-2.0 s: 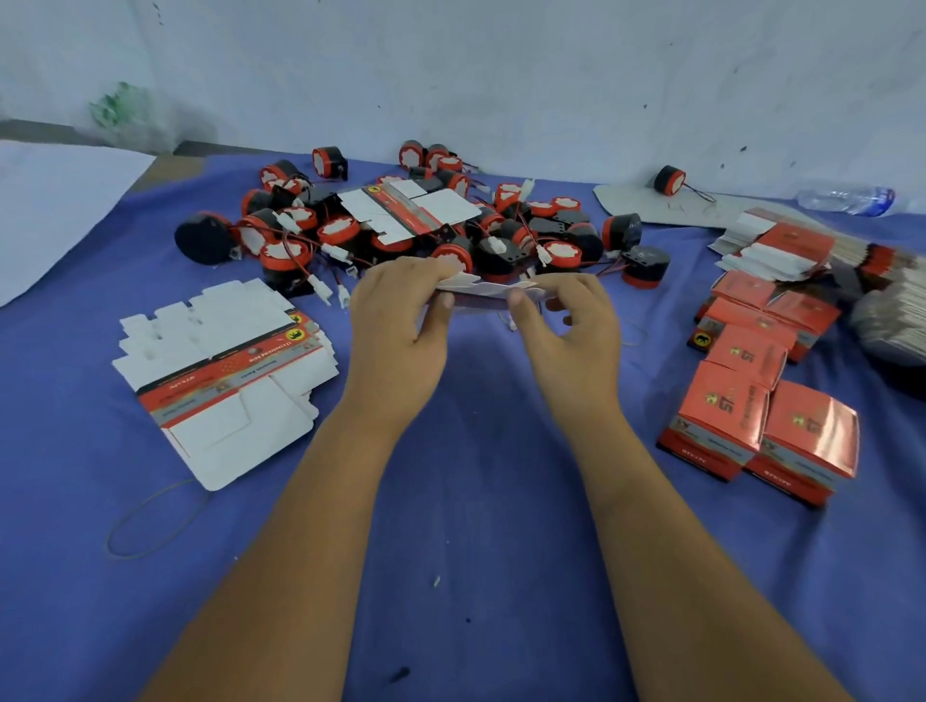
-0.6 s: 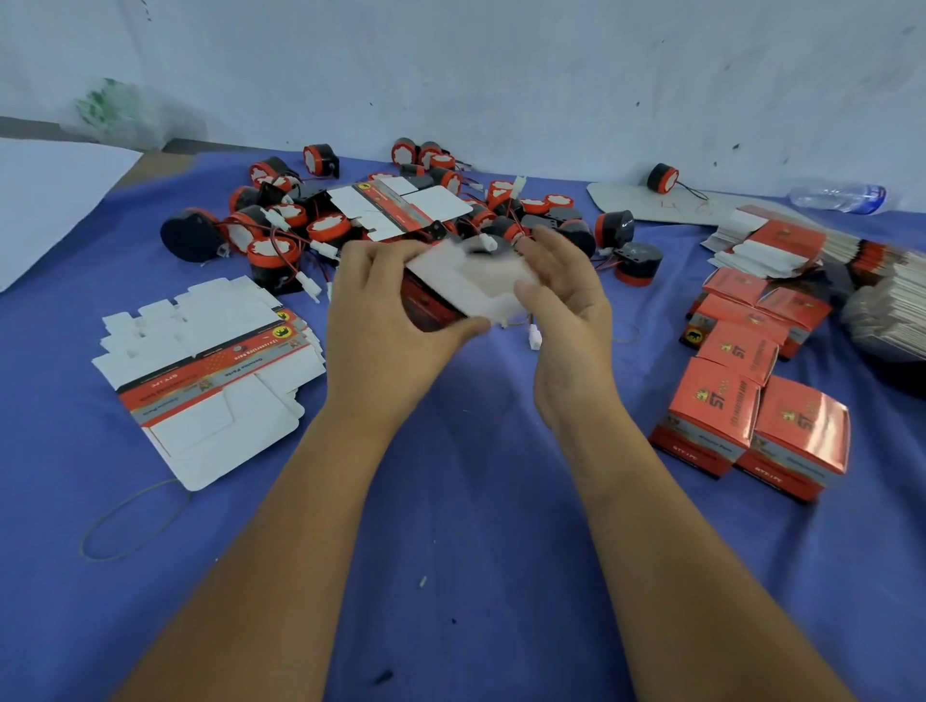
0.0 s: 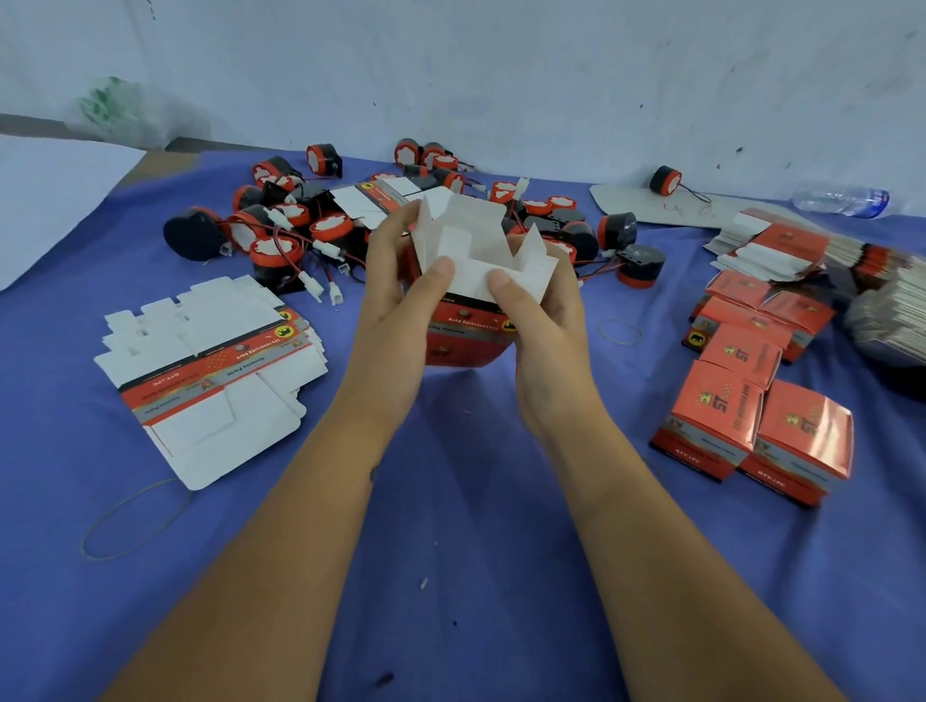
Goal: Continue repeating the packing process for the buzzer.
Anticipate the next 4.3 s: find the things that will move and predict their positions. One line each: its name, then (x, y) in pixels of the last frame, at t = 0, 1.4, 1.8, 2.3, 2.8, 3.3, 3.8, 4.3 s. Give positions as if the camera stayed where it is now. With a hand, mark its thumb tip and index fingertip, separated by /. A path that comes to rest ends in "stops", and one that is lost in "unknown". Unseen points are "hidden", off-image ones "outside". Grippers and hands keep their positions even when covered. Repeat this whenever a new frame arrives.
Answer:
red and white cardboard box: (470, 297) (472, 331) (469, 332) (474, 319) (454, 308) (449, 300) (343, 264) (359, 264)
red and black wired buzzer: (444, 259) (444, 259) (444, 259) (444, 259) (442, 259) (440, 260) (438, 260) (495, 254)
left hand: (449, 265)/(425, 203) (431, 273)/(481, 277) (446, 317)/(456, 261) (437, 273)/(399, 235) (479, 366)/(418, 243) (461, 343)/(419, 250) (393, 285)/(306, 261) (407, 285)/(328, 255)
right hand: (491, 280)/(503, 244) (498, 296)/(479, 278) (484, 324)/(483, 277) (500, 295)/(492, 283) (487, 362)/(458, 350) (468, 358)/(433, 337) (432, 259)/(436, 220) (494, 250)/(487, 235)

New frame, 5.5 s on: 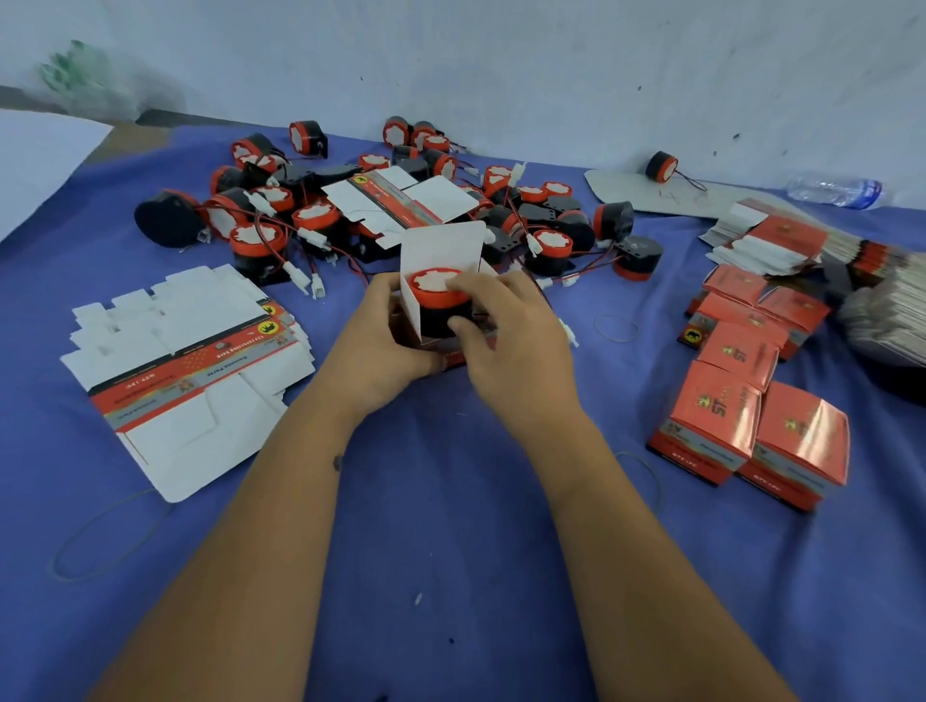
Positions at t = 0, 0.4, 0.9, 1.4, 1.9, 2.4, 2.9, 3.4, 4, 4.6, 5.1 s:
red and white cardboard box: (438, 316) (437, 313) (432, 317) (437, 307) (484, 350) (466, 339) (450, 327) (459, 335) stops
red and black wired buzzer: (440, 297) (451, 308) (442, 304) (437, 318) (464, 351) (450, 336) (441, 329) (436, 336) (438, 334) (433, 330) (446, 333)
left hand: (452, 358)/(426, 283) (453, 368)/(440, 280) (448, 362)/(436, 294) (446, 360)/(436, 292) (474, 325)/(472, 302) (458, 313)/(439, 295) (441, 337)/(439, 303) (436, 316)/(433, 288) (444, 314)/(424, 279) (444, 311)/(427, 286) (432, 318)/(440, 284)
right hand: (460, 319)/(449, 279) (439, 319)/(456, 295) (441, 340)/(442, 283) (437, 322)/(425, 310) (539, 287)/(532, 272) (519, 281)/(514, 275) (465, 318)/(444, 312) (520, 282)/(476, 282) (471, 322)/(470, 313) (460, 313)/(444, 314) (476, 324)/(477, 284)

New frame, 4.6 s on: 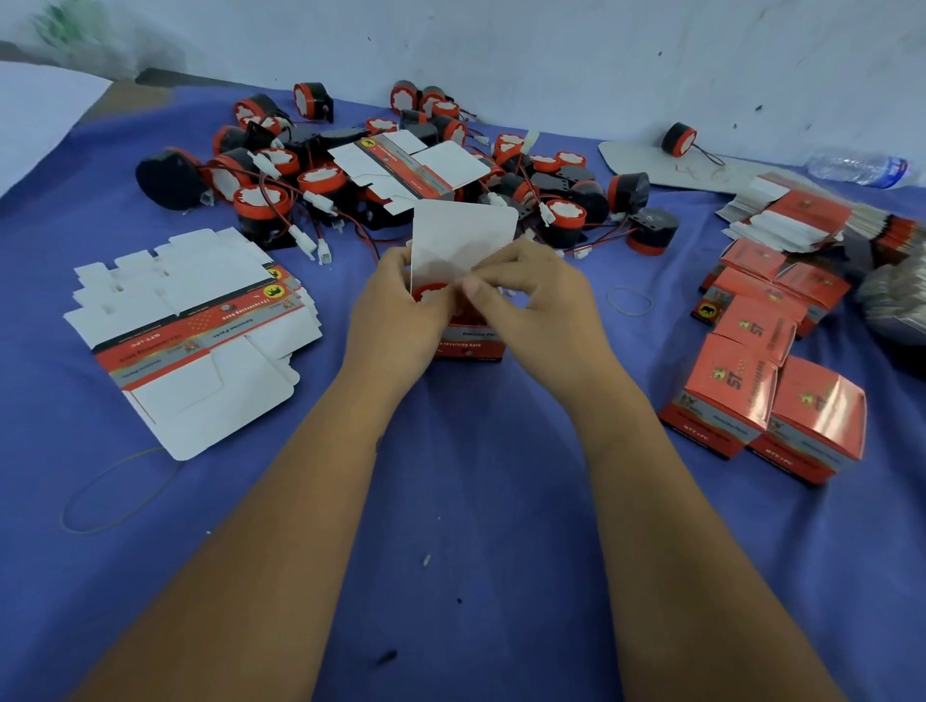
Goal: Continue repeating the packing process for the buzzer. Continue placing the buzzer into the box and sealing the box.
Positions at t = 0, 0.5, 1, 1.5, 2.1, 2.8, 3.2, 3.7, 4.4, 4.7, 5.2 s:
red and white cardboard box: (462, 301) (462, 307) (441, 325) (463, 308) (466, 299) (473, 297) (474, 294) (508, 294) (685, 352) stops
red and white cardboard box: (194, 336) (194, 336) (194, 336) (194, 336) (194, 336) (194, 336) (194, 336) (194, 336) (257, 328) (438, 346) (450, 304)
left hand: (453, 278)/(436, 251) (441, 285)/(450, 249) (415, 288)/(434, 271) (455, 295)/(465, 267) (441, 291)/(456, 266) (448, 312)/(438, 305) (446, 310)/(445, 308) (475, 302)/(492, 273) (393, 303)/(377, 282) (390, 286)/(419, 255) (413, 284)/(362, 211)
right hand: (471, 279)/(455, 280) (487, 292)/(488, 250) (473, 307)/(467, 296) (481, 295)/(480, 266) (490, 289)/(488, 278) (513, 317)/(504, 302) (524, 309)/(504, 299) (559, 302)/(560, 232) (569, 285)/(592, 266) (427, 334)/(459, 304) (493, 303)/(528, 253)

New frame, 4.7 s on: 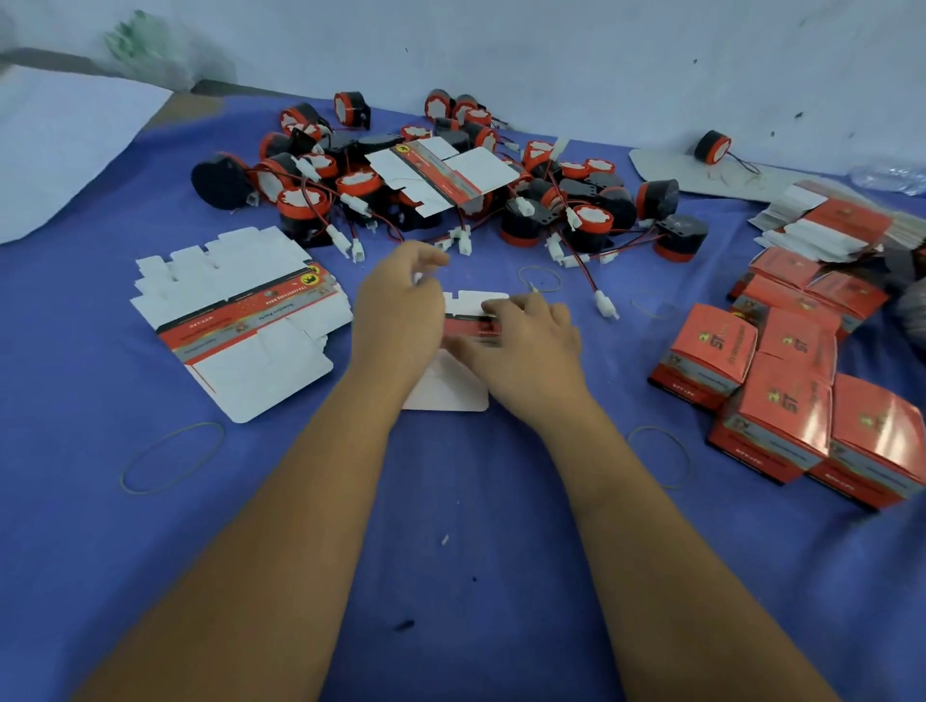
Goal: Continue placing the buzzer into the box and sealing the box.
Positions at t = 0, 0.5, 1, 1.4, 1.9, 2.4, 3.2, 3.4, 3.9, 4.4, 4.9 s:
red and white cardboard box: (463, 340) (476, 300) (534, 241) (520, 248) (451, 261) (451, 266) (531, 275) (523, 290) (520, 296) (521, 298) (527, 304)
left hand: (419, 283)/(448, 254) (441, 282)/(395, 212) (510, 263)/(542, 222) (523, 297)/(524, 236) (497, 266)/(490, 174) (499, 250)/(475, 210) (521, 237)/(509, 197) (520, 251)/(492, 220) (491, 244)/(506, 215) (497, 250)/(511, 227) (506, 267)/(523, 236)
right hand: (452, 330)/(484, 303) (517, 303)/(553, 255) (549, 237)/(535, 230) (563, 260)/(539, 253) (484, 328)/(468, 328) (467, 324)/(469, 349) (600, 219)/(564, 212) (544, 252)/(539, 239) (544, 285)/(529, 248) (552, 260)/(541, 237) (556, 269)/(543, 253)

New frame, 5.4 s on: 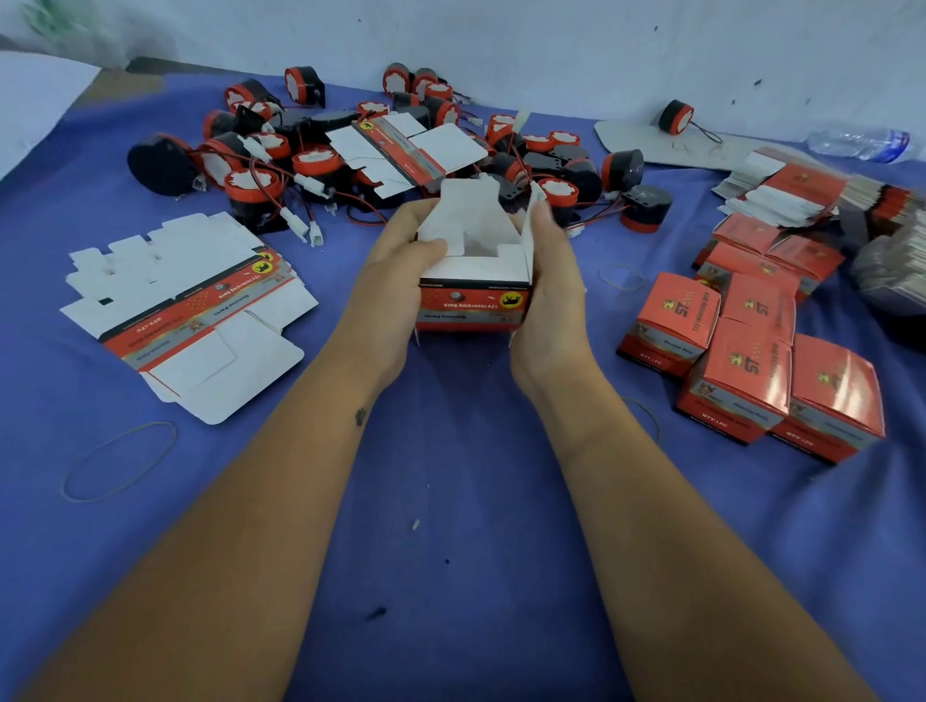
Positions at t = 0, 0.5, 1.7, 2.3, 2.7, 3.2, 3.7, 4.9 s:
red and white cardboard box: (475, 275) (475, 286) (466, 256) (398, 217) (404, 219) (407, 221) (411, 230) (433, 257)
red and black wired buzzer: (488, 194) (488, 194) (488, 194) (488, 194) (488, 194) (491, 208) (494, 259) (434, 249)
left hand: (439, 244)/(459, 199) (447, 245)/(464, 230) (465, 283)/(427, 226) (434, 240)/(368, 212) (423, 251)/(368, 214) (424, 256)/(367, 217) (427, 270)/(369, 214) (441, 265)/(427, 224)
right hand: (529, 211)/(479, 215) (507, 251)/(488, 232) (516, 308)/(488, 221) (493, 252)/(479, 205) (498, 217)/(510, 160) (462, 217)/(504, 196) (494, 231)/(502, 234) (454, 256)/(452, 278)

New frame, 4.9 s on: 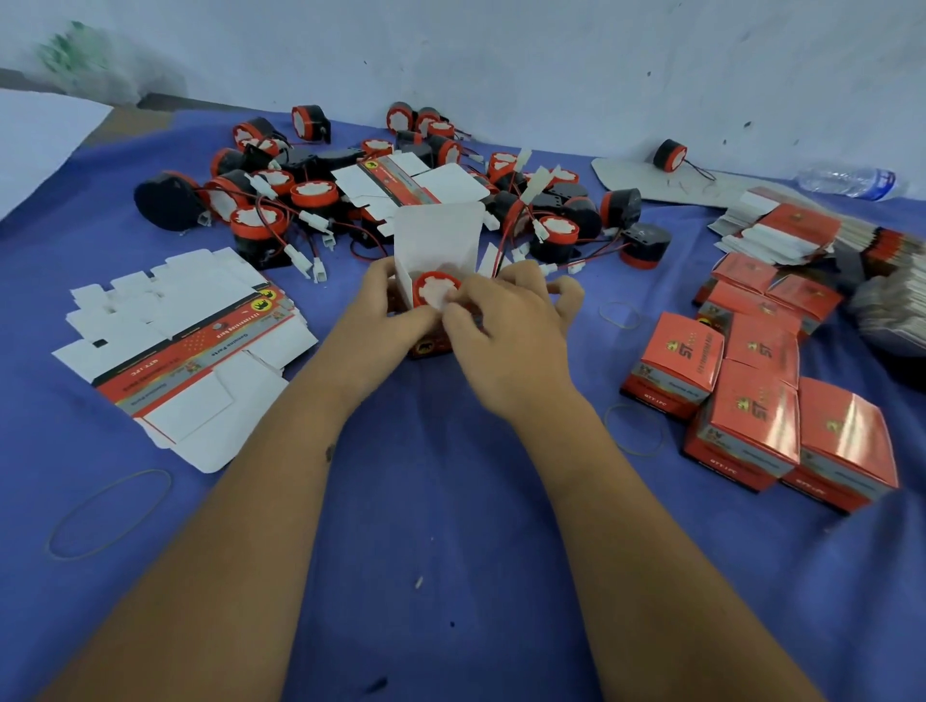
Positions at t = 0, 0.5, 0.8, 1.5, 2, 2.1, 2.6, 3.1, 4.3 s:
red and white cardboard box: (437, 297) (455, 318) (453, 317) (456, 317) (457, 313) (460, 319) (457, 330) (459, 324) (459, 315)
red and black wired buzzer: (438, 292) (437, 318) (435, 318) (433, 316) (434, 313) (437, 316) hidden hidden hidden
left hand: (445, 305)/(431, 264) (421, 314)/(438, 276) (441, 304)/(436, 278) (437, 301)/(426, 272) (441, 296)/(444, 250) (424, 266)/(468, 260) (412, 309)/(446, 294) (445, 332)/(449, 285) (444, 319)/(442, 286)
right hand: (459, 298)/(455, 318) (540, 246)/(549, 228) (482, 251)/(468, 243) (473, 306)/(475, 279) (453, 302)/(448, 317) (487, 275)/(467, 294) (524, 325)/(484, 299) (472, 338)/(478, 291) (480, 319)/(488, 311)

